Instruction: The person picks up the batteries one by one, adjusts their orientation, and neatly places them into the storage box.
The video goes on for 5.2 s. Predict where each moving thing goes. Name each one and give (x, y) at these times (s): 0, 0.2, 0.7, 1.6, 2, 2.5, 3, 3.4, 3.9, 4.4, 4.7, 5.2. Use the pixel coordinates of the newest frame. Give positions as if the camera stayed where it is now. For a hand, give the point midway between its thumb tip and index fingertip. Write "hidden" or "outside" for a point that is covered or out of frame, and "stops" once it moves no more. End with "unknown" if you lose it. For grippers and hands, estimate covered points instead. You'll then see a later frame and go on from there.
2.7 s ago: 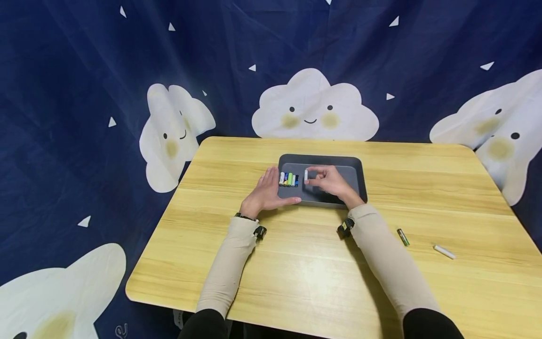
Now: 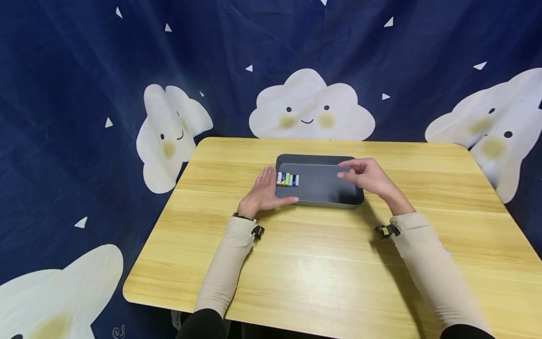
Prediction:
dark green battery: (399, 235) (399, 235) (399, 235) (399, 235) (400, 236) (400, 235) (397, 230) (389, 212) (370, 195) (350, 179) (337, 173) (323, 171)
right hand: (337, 171) (348, 176) (383, 194) (397, 238) (401, 240) (399, 239) (396, 234) (388, 215) (370, 198) (349, 180) (336, 175) (321, 172)

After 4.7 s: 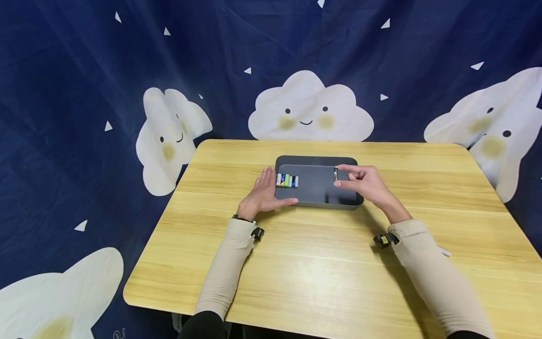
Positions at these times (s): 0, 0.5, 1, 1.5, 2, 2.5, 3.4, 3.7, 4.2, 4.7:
dark green battery: (335, 174) (322, 172) (311, 175) (305, 179) (300, 182) stops
right hand: (335, 176) (320, 173) (310, 175) (303, 179) (299, 182) (299, 182) (298, 182) (305, 180) (341, 175) (397, 193)

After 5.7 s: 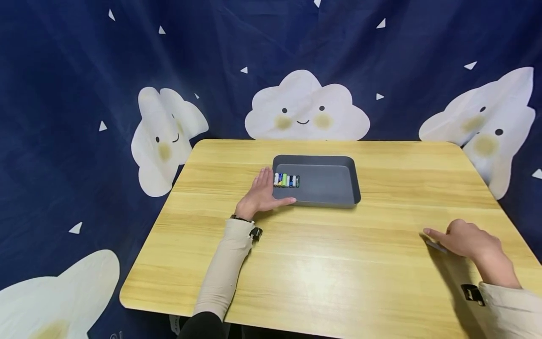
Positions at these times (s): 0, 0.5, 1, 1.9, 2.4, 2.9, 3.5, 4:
white battery: (437, 247) hidden hidden hidden (381, 190) (357, 182) (327, 173) (313, 175)
right hand: (440, 239) (435, 246) (432, 245) (401, 209) (379, 192) (355, 184) (325, 177) (310, 177)

